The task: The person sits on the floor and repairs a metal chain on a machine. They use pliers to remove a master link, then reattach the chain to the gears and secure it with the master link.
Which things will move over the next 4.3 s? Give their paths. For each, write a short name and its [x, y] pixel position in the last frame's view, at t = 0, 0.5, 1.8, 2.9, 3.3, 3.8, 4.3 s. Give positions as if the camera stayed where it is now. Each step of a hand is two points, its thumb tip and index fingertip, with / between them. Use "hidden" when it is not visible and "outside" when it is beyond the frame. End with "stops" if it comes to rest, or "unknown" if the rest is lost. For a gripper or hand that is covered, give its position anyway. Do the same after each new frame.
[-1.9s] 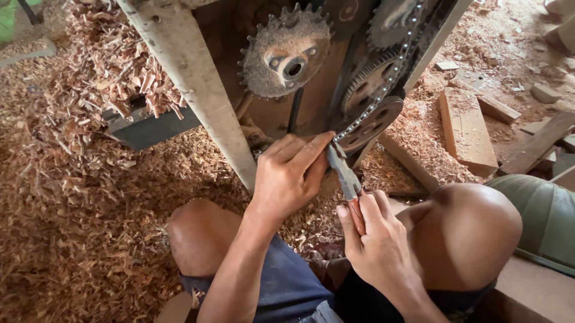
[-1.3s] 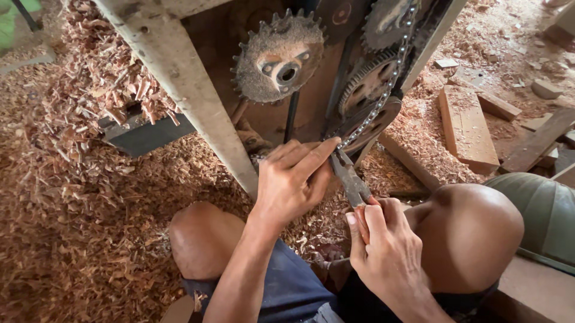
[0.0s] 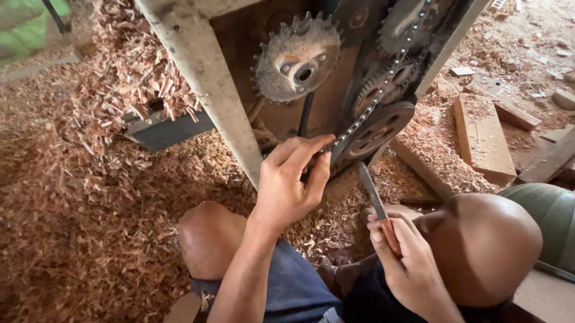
pliers with orange-red handles: [381, 214] [375, 207] [375, 116] [361, 126] [359, 120] [367, 111] [368, 108]
metal roller chain: [385, 85] [389, 83] [392, 57] [395, 57] [393, 55] [392, 53] [389, 51]
left hand: [325, 156]/[329, 137] [325, 156]/[328, 140] [316, 153]/[320, 136] [324, 152]/[318, 131] [323, 155]/[318, 132] [323, 151]/[320, 130] [323, 150]/[325, 134]
right hand: [374, 233]/[374, 222] [367, 228]/[366, 222] [338, 144]/[356, 146] [338, 146]/[349, 141] [343, 149]/[352, 145] [341, 141]/[356, 142] [343, 142]/[361, 144]

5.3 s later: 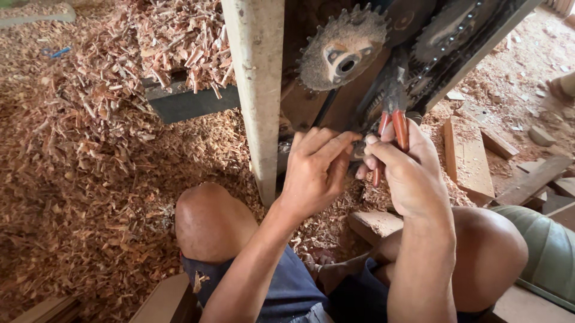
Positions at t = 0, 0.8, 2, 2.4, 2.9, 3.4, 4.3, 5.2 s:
pliers with orange-red handles: [394, 111] [397, 144] [405, 196] [419, 197] [434, 169] [424, 160] [420, 174] [405, 199]
metal roller chain: [424, 72] [435, 67] [425, 80] [429, 82] [429, 79] [420, 86] [416, 93] [420, 95]
left hand: [343, 152]/[355, 136] [346, 152]/[353, 138] [356, 150]/[355, 140] [355, 148]/[356, 136] [352, 144]/[354, 131] [354, 145]/[354, 133] [354, 149]/[353, 131] [357, 154]/[362, 138]
right hand: [370, 138]/[385, 138] [356, 154]/[382, 161] [394, 217]/[394, 203] [426, 228]/[411, 209] [451, 186]/[448, 192] [454, 179]/[468, 192] [425, 202]/[439, 196] [412, 225]/[407, 226]

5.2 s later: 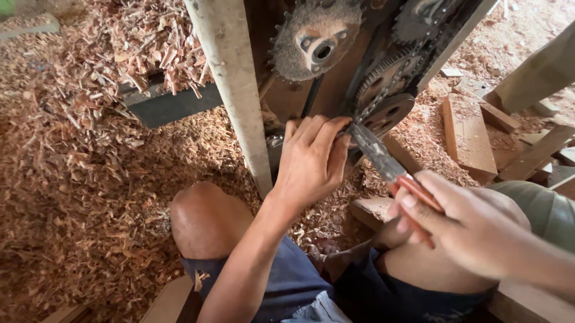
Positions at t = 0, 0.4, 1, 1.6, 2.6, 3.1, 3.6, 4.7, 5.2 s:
pliers with orange-red handles: [397, 179] [419, 175] [365, 117] [367, 121] [396, 146] [412, 161] [353, 173] [370, 179] [375, 163]
metal roller chain: [402, 70] [400, 66] [410, 52] [411, 55] [406, 48] [415, 47] [413, 51] stops
left hand: [342, 138]/[345, 121] [337, 135]/[337, 118] [327, 136]/[333, 117] [334, 133]/[337, 121] [338, 136]/[332, 119] [334, 139]/[337, 123] [326, 143]/[336, 123] [331, 135]/[332, 124] [333, 137]/[336, 126]
right hand: [406, 204]/[401, 205] [419, 200]/[417, 200] [352, 126]/[358, 115] [357, 129]/[362, 114] outside [391, 130]/[384, 130] [345, 140]/[352, 137] [351, 143]/[356, 131] [344, 143]/[347, 132]

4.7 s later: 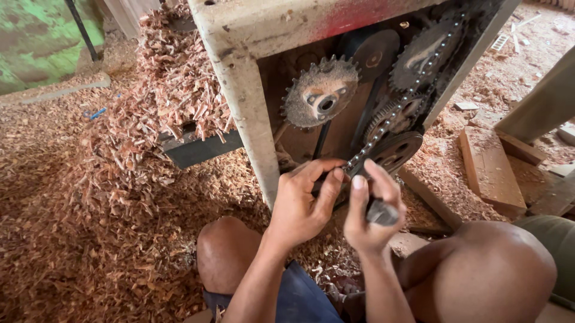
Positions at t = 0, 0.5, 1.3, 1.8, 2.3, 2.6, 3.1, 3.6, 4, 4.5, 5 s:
pliers with orange-red handles: [377, 212] [381, 197] [390, 185] [385, 180] [383, 191] [391, 191] [360, 210] [349, 224] [349, 236] [336, 245] [351, 242]
metal roller chain: [406, 96] [408, 99] [408, 105] [408, 104] [407, 106] [410, 105] [398, 103] stops
left hand: [339, 172]/[339, 162] [341, 173]/[343, 163] [343, 175]/[346, 162] [340, 181]/[346, 160] [347, 173]/[351, 166] [353, 165]/[353, 169] [340, 153]/[344, 168] [342, 154]/[343, 167] [344, 161]/[346, 169] [346, 164]/[348, 168] [342, 159]/[350, 166]
right hand: [359, 178]/[362, 168] [352, 178]/[354, 168] [366, 169]/[362, 175] [358, 174]/[358, 181] [357, 176]/[362, 174] [370, 176]/[370, 174] [358, 214]/[356, 194] [349, 229]/[342, 216] [354, 234]/[349, 237] [339, 259]/[335, 255] [346, 263]/[335, 264]

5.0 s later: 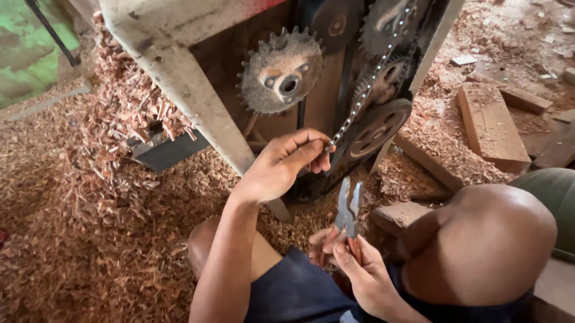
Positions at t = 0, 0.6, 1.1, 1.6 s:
pliers with orange-red handles: [344, 228] [333, 219] [377, 158] [358, 137]
left hand: [319, 144]/[330, 151] [320, 150]/[332, 149] [319, 150]/[329, 145] [316, 154]/[316, 143]
right hand: [340, 250]/[329, 252] [333, 234]/[306, 240] [354, 172]/[348, 163] [339, 160]/[338, 140]

